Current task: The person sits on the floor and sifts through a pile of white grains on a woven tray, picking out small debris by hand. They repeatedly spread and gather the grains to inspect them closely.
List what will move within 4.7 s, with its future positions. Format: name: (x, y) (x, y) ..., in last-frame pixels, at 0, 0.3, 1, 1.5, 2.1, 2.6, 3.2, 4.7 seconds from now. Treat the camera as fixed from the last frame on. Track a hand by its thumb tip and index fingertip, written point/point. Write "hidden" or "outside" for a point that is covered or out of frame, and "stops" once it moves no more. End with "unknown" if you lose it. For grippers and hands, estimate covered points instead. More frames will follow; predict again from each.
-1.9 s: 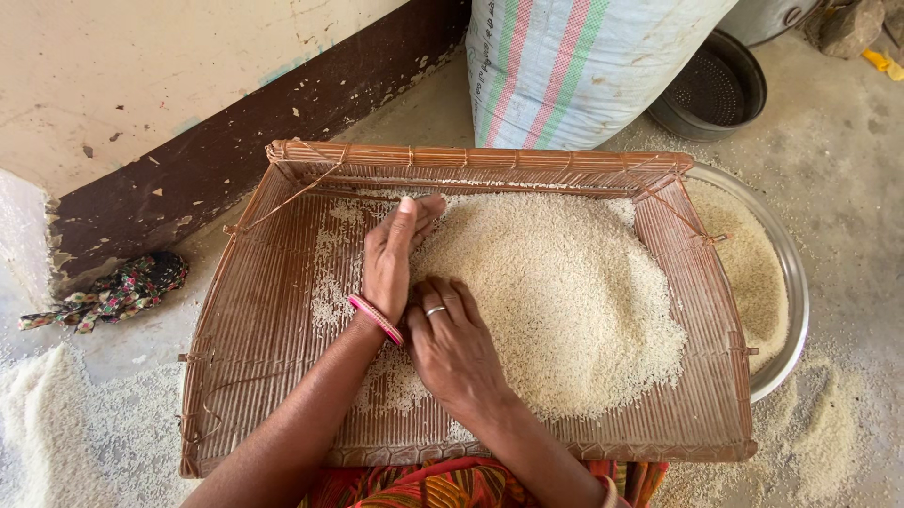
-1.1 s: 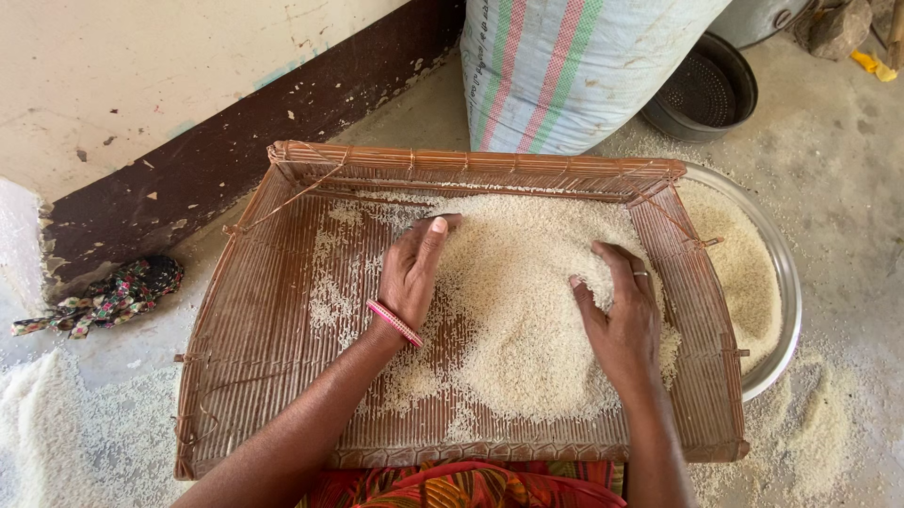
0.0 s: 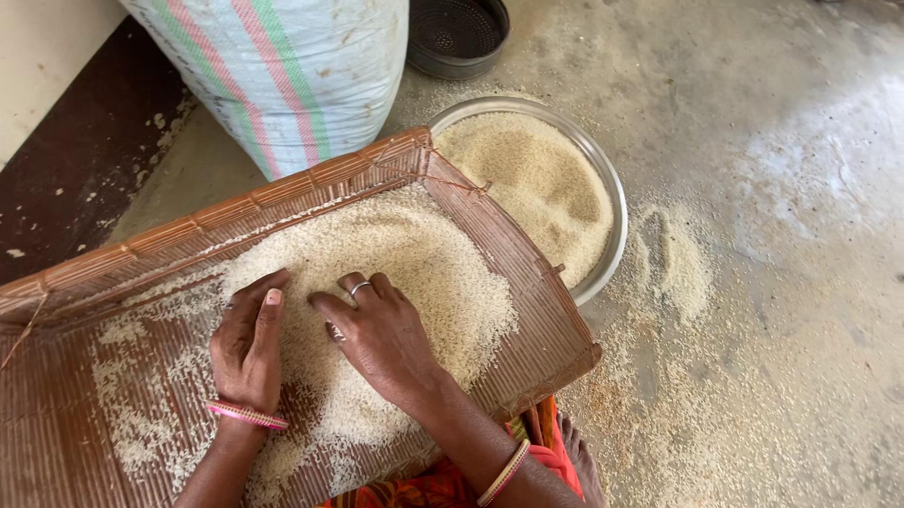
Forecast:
left hand: (273, 291)/(283, 277) (272, 298)/(278, 281) (279, 296)/(280, 278) (280, 293)/(283, 276) (269, 292)/(282, 277) (265, 289)/(286, 276) (292, 293)/(296, 276) (276, 290)/(291, 266)
right hand: (333, 331)/(314, 299) (333, 310)/(308, 287) (367, 254)/(375, 207) (393, 289)/(397, 255) (313, 402)/(310, 330) (320, 342)/(322, 289) (339, 331)/(339, 286) (318, 330)/(318, 269)

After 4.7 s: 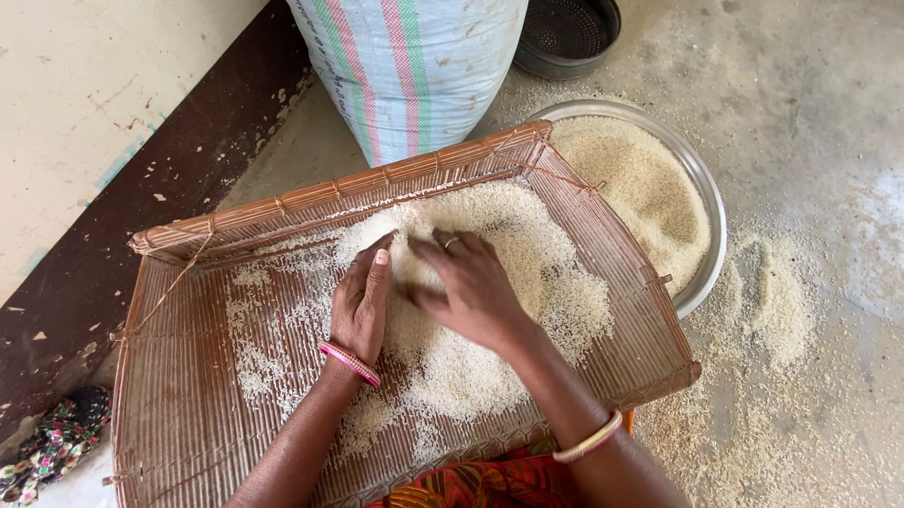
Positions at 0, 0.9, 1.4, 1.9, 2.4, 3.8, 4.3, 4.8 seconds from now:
brown woven winnowing tray: (395, 332) (395, 332) (395, 332) (395, 332) (395, 332) (395, 332) (406, 360) (405, 336)
pile of white grains: (473, 294) (471, 294) (471, 294) (471, 294) (475, 294) (473, 314) (473, 314) (475, 289)
left hand: (379, 255)/(386, 237) (378, 262)/(387, 248) (378, 264)/(383, 249) (358, 251)/(381, 246) (359, 252)/(382, 250) (369, 256)/(378, 270) (381, 252)/(363, 202) (380, 212)/(376, 169)
right hand: (404, 299)/(410, 243) (534, 270)/(506, 246) (526, 354)/(507, 363) (450, 371)/(432, 387) (450, 307)/(441, 306) (668, 174)/(667, 180) (601, 266)/(597, 229) (630, 254)/(599, 219)

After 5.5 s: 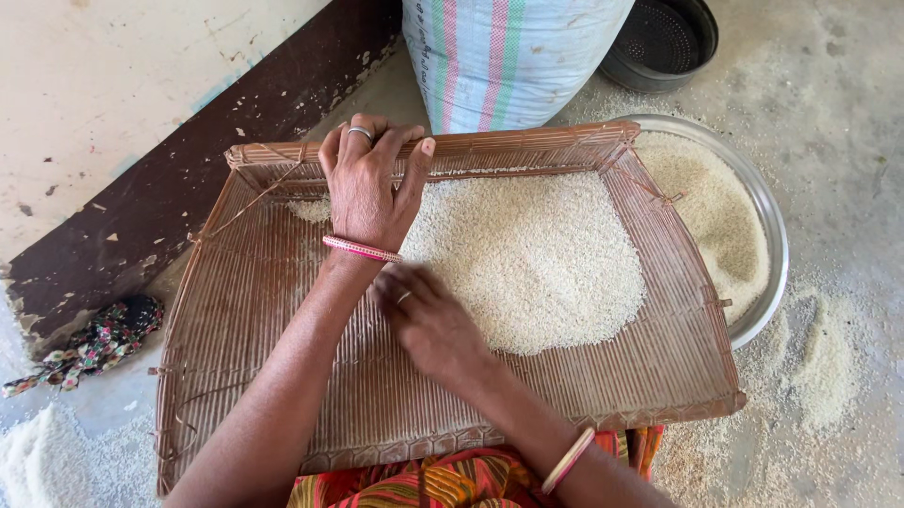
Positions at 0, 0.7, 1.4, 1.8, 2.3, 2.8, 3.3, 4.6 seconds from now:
pile of white grains: (523, 261) (531, 254) (539, 252) (554, 249) (552, 252) (552, 252) (553, 250) (561, 253)
left hand: (429, 145)/(415, 134) (428, 143)/(418, 132) (438, 141)/(425, 138) (443, 151)/(426, 142) (444, 158)/(424, 142) (465, 193)/(454, 135) stops
right hand: (401, 300)/(375, 284) (355, 260)/(353, 257) (539, 225)/(533, 210) (518, 293)/(475, 270) (613, 239)/(601, 238) (598, 301)/(592, 290) (576, 308)/(580, 293) (663, 242)/(654, 248)

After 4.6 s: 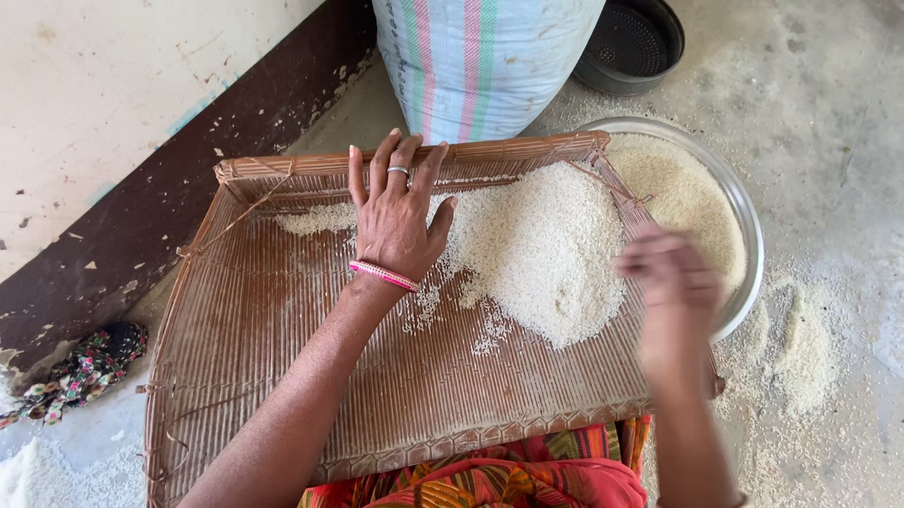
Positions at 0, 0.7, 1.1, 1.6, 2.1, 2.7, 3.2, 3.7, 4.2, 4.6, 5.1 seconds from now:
pile of white grains: (548, 254) (549, 250) (548, 246) (548, 249) (548, 250) (539, 251) (547, 257) (555, 252) (538, 262) stops
left hand: (452, 203)/(438, 144) (452, 181)/(434, 145) (453, 181)/(435, 147) (450, 181)/(434, 148) (450, 181)/(435, 149) (451, 181)/(434, 149) (450, 174)/(435, 147) (449, 178)/(436, 155) (454, 183)/(438, 159) (455, 197)/(439, 165) (454, 201)/(438, 167)
right hand: (645, 239)/(638, 245) (475, 246)/(463, 234) (469, 230)/(468, 214) (469, 231)/(469, 216) (472, 232)/(469, 217) (500, 267)/(506, 258) (379, 304)/(375, 278) (417, 234)/(413, 219) (559, 229)/(551, 221) (537, 204)/(538, 184) (570, 210)/(563, 205)

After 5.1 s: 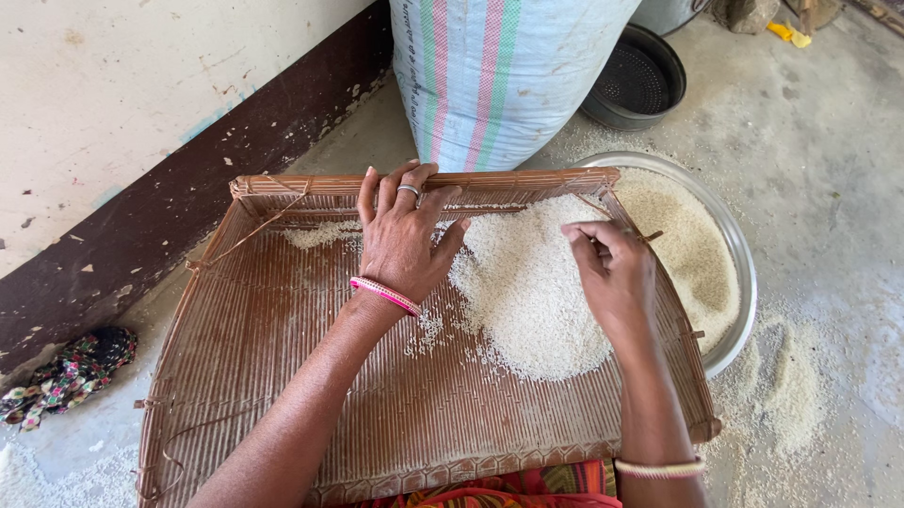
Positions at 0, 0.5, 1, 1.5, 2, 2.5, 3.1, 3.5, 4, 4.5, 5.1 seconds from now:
pile of white grains: (537, 286) (537, 286) (553, 278) (551, 283) (549, 286) (551, 283) (545, 286) (538, 293) (550, 286) (546, 292) (553, 287)
left hand: (466, 225)/(451, 191) (449, 221)/(450, 188) (446, 218)/(449, 188) (449, 220)/(451, 193) (450, 220)/(450, 199) (449, 219)/(450, 197) (449, 220)/(451, 199) (450, 219)/(451, 199) (452, 217)/(452, 197) (462, 218)/(453, 197) (461, 221)/(451, 196)
right hand: (576, 238)/(569, 233) (746, 223)/(727, 218) (440, 253)/(439, 240) (554, 255)/(548, 242) (600, 299)/(589, 283) (582, 297)/(572, 274) (525, 319)/(500, 297) (606, 229)/(601, 228) (449, 321)/(444, 293) (357, 300)/(362, 270) (493, 315)/(485, 281)

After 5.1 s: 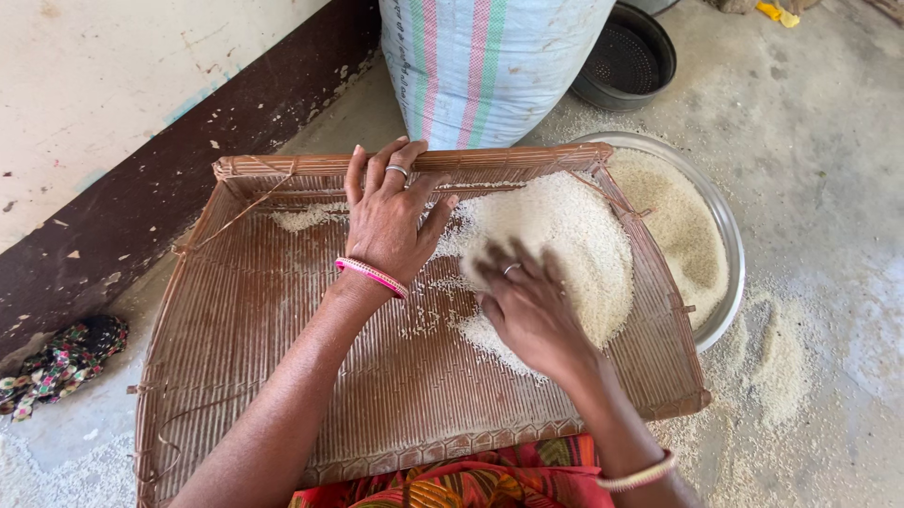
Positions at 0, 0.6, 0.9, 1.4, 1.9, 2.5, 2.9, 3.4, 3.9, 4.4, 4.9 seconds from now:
pile of white grains: (547, 268) (535, 274) (539, 272) (537, 272) (534, 273) (536, 273) (544, 274) (550, 275) (545, 275) (532, 286) (533, 286)
right hand: (487, 297)/(478, 263) (594, 253)/(579, 239) (537, 288)/(533, 281) (530, 291)/(529, 279) (521, 293)/(518, 283) (723, 235)/(699, 235) (498, 277)/(493, 263) (512, 221)/(506, 214) (506, 314)/(507, 276) (621, 227)/(584, 188) (578, 267)/(570, 259)

